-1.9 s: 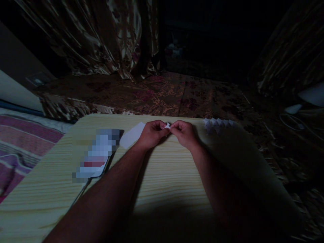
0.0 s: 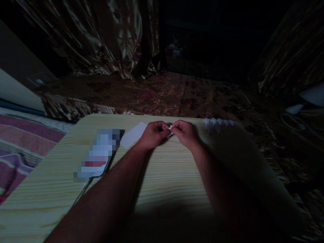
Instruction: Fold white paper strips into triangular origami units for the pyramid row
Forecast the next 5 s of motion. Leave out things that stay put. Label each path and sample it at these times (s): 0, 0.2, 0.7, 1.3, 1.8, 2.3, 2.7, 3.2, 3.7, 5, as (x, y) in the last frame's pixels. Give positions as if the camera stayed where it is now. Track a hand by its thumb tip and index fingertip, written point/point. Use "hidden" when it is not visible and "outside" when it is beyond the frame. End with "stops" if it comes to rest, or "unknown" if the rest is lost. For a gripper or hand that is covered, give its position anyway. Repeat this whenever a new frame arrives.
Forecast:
left hand: (172, 131)/(169, 132) (173, 131)/(169, 132) (173, 132)/(169, 132) (173, 132)/(169, 132) (170, 129)/(168, 129) (170, 128)/(167, 128) (169, 127)/(166, 127) (169, 127)/(166, 128) (170, 128)/(168, 128) (166, 125)/(167, 123)
right hand: (172, 128)/(172, 129) (172, 129)/(172, 129) (172, 129)/(172, 129) (172, 129)/(171, 129) (171, 129)/(171, 128) (172, 129)/(171, 129) (172, 129)/(172, 128) (172, 129)/(172, 129) (173, 129)/(172, 129) (170, 130)/(170, 122)

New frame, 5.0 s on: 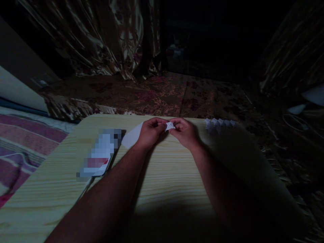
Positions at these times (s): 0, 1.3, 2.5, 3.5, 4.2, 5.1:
folded white paper origami unit: (170, 126) (170, 128) (167, 135) (166, 136) (172, 125) (171, 126)
left hand: (167, 125)/(167, 123) (168, 124)/(168, 121) (163, 124)/(162, 119) (163, 124)/(163, 120) (169, 125)/(168, 122) (170, 126)/(170, 126)
right hand: (171, 130)/(170, 122) (168, 131)/(171, 128) (172, 129)/(169, 127) (169, 134)/(165, 130) (177, 124)/(176, 121) (176, 124)/(176, 122)

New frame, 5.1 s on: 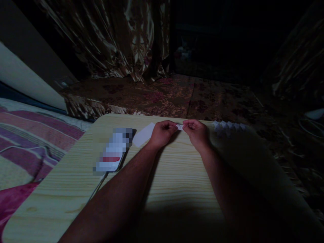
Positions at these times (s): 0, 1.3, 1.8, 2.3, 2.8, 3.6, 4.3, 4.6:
left hand: (179, 127)/(178, 127) (177, 126)/(177, 126) (178, 126)/(177, 126) (177, 125)/(176, 123) stops
right hand: (184, 125)/(184, 123) (185, 125)/(185, 123) (189, 122)/(187, 122) (186, 125)/(187, 121) (185, 126)/(187, 120) (180, 131)/(180, 124) stops

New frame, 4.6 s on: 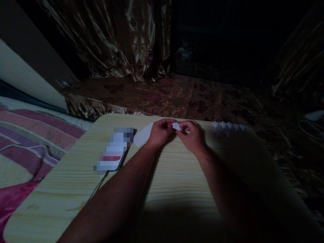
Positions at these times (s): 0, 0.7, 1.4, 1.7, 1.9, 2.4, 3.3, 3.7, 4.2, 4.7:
folded white paper origami unit: (176, 126) (178, 126) (202, 119) (230, 128) (241, 132) (238, 132) stops
left hand: (176, 129)/(176, 122) (175, 128)/(176, 120) (183, 137)/(187, 131) stops
right hand: (180, 131)/(180, 127) (180, 131)/(182, 127) (202, 124)/(204, 122) (232, 132)/(234, 129) (243, 135)/(245, 133) (240, 135)/(242, 133) stops

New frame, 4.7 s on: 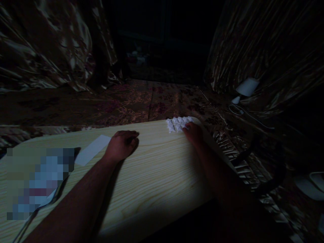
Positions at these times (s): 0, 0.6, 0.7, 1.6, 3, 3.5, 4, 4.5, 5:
flat white paper strip: (93, 150) (93, 150) (93, 150) (93, 150) (109, 144) (111, 142) (109, 140) stops
left hand: (137, 140)/(140, 135) (137, 140)/(140, 135) (137, 140)/(140, 135) (129, 140)/(130, 138) (109, 151)/(106, 145) (108, 147)/(105, 145) (102, 145)/(103, 147) (98, 144)/(99, 142) (101, 146)/(103, 145)
right hand: (185, 128)/(186, 126) (185, 128)/(185, 126) (185, 128)/(185, 126) (152, 134)/(153, 131) (144, 140)/(143, 140) stops

